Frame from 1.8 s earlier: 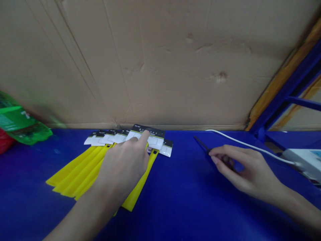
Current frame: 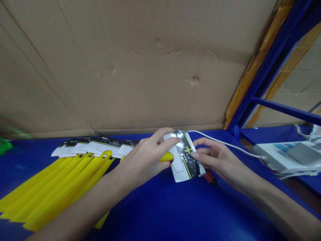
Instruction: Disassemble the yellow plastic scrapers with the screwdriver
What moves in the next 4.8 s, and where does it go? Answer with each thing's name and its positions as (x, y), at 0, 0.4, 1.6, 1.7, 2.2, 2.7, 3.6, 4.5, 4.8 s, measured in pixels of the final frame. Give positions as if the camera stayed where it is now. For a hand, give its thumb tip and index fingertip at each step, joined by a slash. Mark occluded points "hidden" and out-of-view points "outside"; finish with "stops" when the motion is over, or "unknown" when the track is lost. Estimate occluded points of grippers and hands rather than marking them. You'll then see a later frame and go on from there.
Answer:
yellow plastic scraper: (161, 157) (164, 158) (222, 117) (226, 113) (223, 114) (213, 120) (138, 188) (141, 186) (142, 187)
black and white packaging card: (185, 156) (188, 155) (182, 136) (196, 134) (207, 143) (218, 145) (205, 144) stops
red and black screwdriver: (206, 174) (206, 174) (206, 174) (206, 174) (206, 174) (206, 174) (197, 160) (205, 157) (203, 154)
metal scraper blade: hidden hidden hidden hidden hidden hidden (167, 147) (161, 143) (162, 143)
left hand: (167, 154)/(179, 140) (188, 191)/(185, 139) (184, 153)/(178, 125) (200, 153)/(193, 125) (210, 148)/(202, 146) (222, 157)/(220, 149) (164, 174)/(158, 159) (157, 159)/(156, 150) (162, 161)/(158, 151)
right hand: (190, 157)/(192, 148) (191, 153)/(197, 154) (244, 124)/(241, 115) (248, 123)/(246, 114) (246, 122)/(245, 114) (235, 125)/(235, 119) (190, 164)/(190, 151) (205, 158)/(199, 154) (203, 146)/(202, 148)

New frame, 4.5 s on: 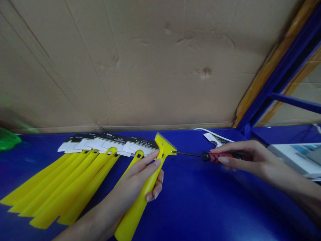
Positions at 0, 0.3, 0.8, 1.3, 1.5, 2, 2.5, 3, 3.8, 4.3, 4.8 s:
yellow plastic scraper: (147, 186) (149, 188) (154, 189) (155, 191) (154, 190) (158, 186) (157, 189) (157, 188) (159, 191) (162, 194) (168, 196)
red and black screwdriver: (216, 157) (214, 154) (214, 148) (209, 148) (209, 149) (214, 145) (210, 151) (212, 148) (215, 149) (226, 140) (227, 140)
metal scraper blade: (168, 141) (169, 141) (169, 141) hidden hidden hidden hidden (167, 138) (170, 140) (178, 142) (191, 150)
left hand: (164, 158)/(161, 148) (170, 161)/(164, 149) (175, 161)/(166, 152) (176, 159)/(170, 158) (175, 157)/(169, 162) (174, 152)/(171, 150) (172, 153)/(168, 150) (173, 154)/(166, 151) (177, 157)/(172, 163) (184, 162)/(173, 152) (189, 172)/(182, 155)
right hand: (216, 159)/(209, 154) (215, 146)/(212, 147) (223, 137)/(219, 143) (217, 144)/(218, 130) (221, 135)/(215, 135) (224, 139)/(225, 127) (218, 135)/(215, 134) (225, 137)/(222, 126) (226, 136)/(226, 126) (243, 131)/(244, 131) (243, 130)/(245, 132)

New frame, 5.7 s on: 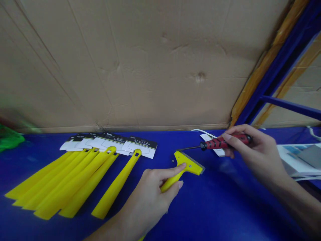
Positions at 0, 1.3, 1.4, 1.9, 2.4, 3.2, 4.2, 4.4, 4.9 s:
yellow plastic scraper: (165, 187) (157, 188) (156, 188) (157, 187) (156, 187) (161, 191) stops
red and black screwdriver: (213, 145) (214, 142) (213, 143) (212, 142) (213, 143) (217, 143) stops
metal scraper blade: (192, 159) (172, 142) (173, 141) (173, 141) (176, 142) (167, 139) (170, 139) (170, 138) (174, 142)
left hand: (181, 180)/(183, 165) (171, 156)/(164, 146) (171, 157)/(164, 146) (170, 157)/(164, 145) (167, 156)/(166, 145) (177, 159)/(164, 151) (178, 160)/(161, 147) (178, 161)/(164, 148) (181, 162)/(168, 152)
right hand: (222, 135)/(226, 134) (225, 131)/(228, 133) (225, 131)/(229, 134) (225, 130)/(226, 135) (225, 130)/(224, 136) (233, 135)/(230, 129) (233, 134)/(232, 124) (245, 126)/(233, 124) (244, 128)/(237, 123)

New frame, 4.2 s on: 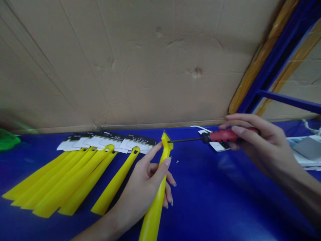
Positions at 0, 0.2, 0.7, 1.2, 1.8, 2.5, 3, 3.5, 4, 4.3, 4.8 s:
yellow plastic scraper: (159, 187) (159, 187) (160, 188) (162, 187) (162, 188) (162, 188) (162, 190) (162, 189) (160, 189) (155, 188) (151, 185)
red and black screwdriver: (215, 137) (214, 136) (215, 136) (219, 134) (218, 137) (216, 138) (216, 138) (216, 135) (219, 138) (218, 132) (229, 124)
metal scraper blade: (168, 135) (167, 135) (171, 138) (175, 139) (175, 142) (175, 144) (175, 145) (174, 145) (176, 146) (177, 146) (178, 136)
left hand: (175, 156)/(158, 144) (175, 157)/(162, 145) (178, 157)/(165, 149) (181, 157)/(174, 148) (178, 158)/(174, 154) (179, 159)/(175, 155) (176, 159)/(176, 155) (179, 159)/(178, 156) (173, 159)/(172, 154) (169, 158)/(174, 158) (171, 158)/(165, 144)
right hand: (228, 128)/(228, 119) (240, 119)/(229, 119) (239, 122)/(232, 117) (243, 120)/(238, 118) (232, 128)/(230, 120) (227, 134)/(228, 124) (233, 130)/(231, 117) (229, 134)/(232, 119) (230, 129)/(236, 121) (233, 122)/(239, 120) (241, 115)/(245, 118)

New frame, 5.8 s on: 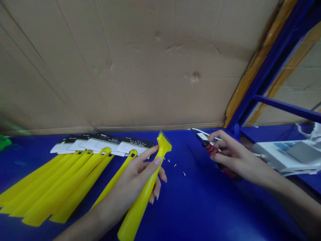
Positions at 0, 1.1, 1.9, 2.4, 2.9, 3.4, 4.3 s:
yellow plastic scraper: (148, 185) (154, 178) (160, 159) (178, 144) (176, 143) (167, 140) (172, 147)
red and black screwdriver: (217, 155) (214, 180) stops
metal scraper blade: (166, 137) (195, 148) (193, 136) (201, 145) stops
small yellow clamp plate: hidden (182, 148) (189, 150) (189, 150) (187, 149) (181, 138) (188, 150)
left hand: (167, 156)/(160, 146) (171, 155)/(166, 172) (171, 142)/(171, 144) (191, 153)/(190, 141) (190, 150)/(186, 141) (176, 141)/(178, 139) (182, 150)/(184, 151)
right hand: (210, 156)/(210, 144) (202, 153)/(205, 159) (202, 143)/(199, 147) (209, 150)/(208, 153) (204, 149)/(201, 149) (205, 149)/(202, 150) (201, 150)/(201, 153)

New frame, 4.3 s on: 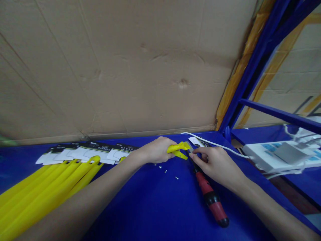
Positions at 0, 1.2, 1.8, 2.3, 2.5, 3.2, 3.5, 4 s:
yellow plastic scraper: (163, 153) (135, 166) (134, 177) (136, 176) (137, 177) (134, 182) stops
red and black screwdriver: (204, 185) (201, 178) (197, 180) (197, 181) (196, 181) (192, 182) (194, 166) (204, 156)
yellow plastic scraper with card: (121, 160) (121, 160) (121, 160) (121, 160) (121, 160) (95, 182) (107, 166) (153, 161)
left hand: (173, 155)/(175, 156) (151, 155)/(146, 139) (148, 158)/(149, 146) (145, 157)/(146, 152) (147, 154)/(146, 149) (107, 166)/(119, 151) (127, 152)/(124, 143) (163, 161)/(172, 137)
right hand: (191, 155)/(192, 157) (188, 164)/(193, 159) (182, 165)/(189, 160) (182, 165)/(188, 162) (180, 167)/(187, 163) (175, 168)/(183, 161) (183, 145)/(182, 150) (184, 151)/(186, 145)

